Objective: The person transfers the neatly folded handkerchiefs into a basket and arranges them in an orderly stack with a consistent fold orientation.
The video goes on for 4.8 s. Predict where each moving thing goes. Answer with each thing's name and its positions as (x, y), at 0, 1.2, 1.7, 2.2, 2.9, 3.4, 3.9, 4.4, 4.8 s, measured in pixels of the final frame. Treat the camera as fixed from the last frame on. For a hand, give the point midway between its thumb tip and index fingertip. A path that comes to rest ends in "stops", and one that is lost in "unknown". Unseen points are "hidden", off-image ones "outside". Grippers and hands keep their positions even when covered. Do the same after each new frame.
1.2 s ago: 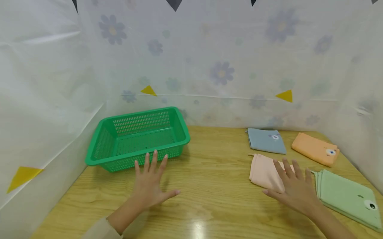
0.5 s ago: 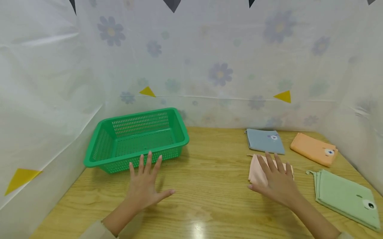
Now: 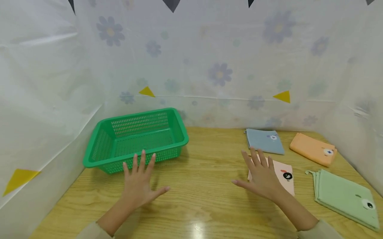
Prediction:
left hand: (164, 171) (150, 164) (140, 162) (131, 160) (126, 159) (126, 160) unknown
right hand: (240, 165) (215, 158) (202, 155) (190, 154) (173, 153) unknown

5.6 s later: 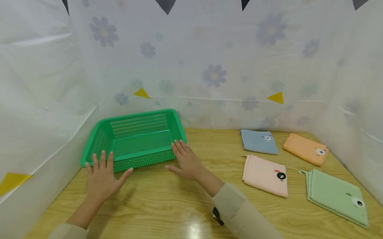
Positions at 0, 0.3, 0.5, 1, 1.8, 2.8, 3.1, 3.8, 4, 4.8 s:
green plastic basket: (136, 141) (136, 141) (137, 141) (139, 141) hidden (144, 141) (145, 141) (147, 141) (148, 141) (151, 142)

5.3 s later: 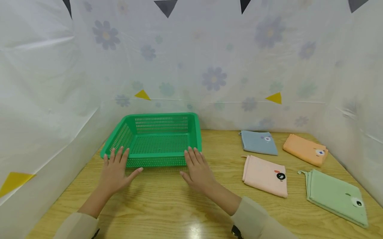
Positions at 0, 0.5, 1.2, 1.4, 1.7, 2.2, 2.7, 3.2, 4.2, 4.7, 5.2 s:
green plastic basket: (154, 141) (156, 141) (157, 142) (157, 141) (159, 142) (161, 142) stops
right hand: (185, 162) (186, 163) (188, 164) (189, 164) (191, 164) (193, 165) (190, 157) (190, 147) unknown

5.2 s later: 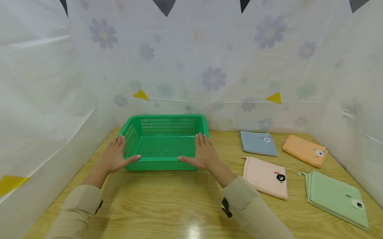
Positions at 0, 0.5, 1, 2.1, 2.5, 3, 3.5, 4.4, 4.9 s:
green plastic basket: (162, 143) hidden hidden (171, 143) (172, 143) (174, 143) hidden hidden (181, 143)

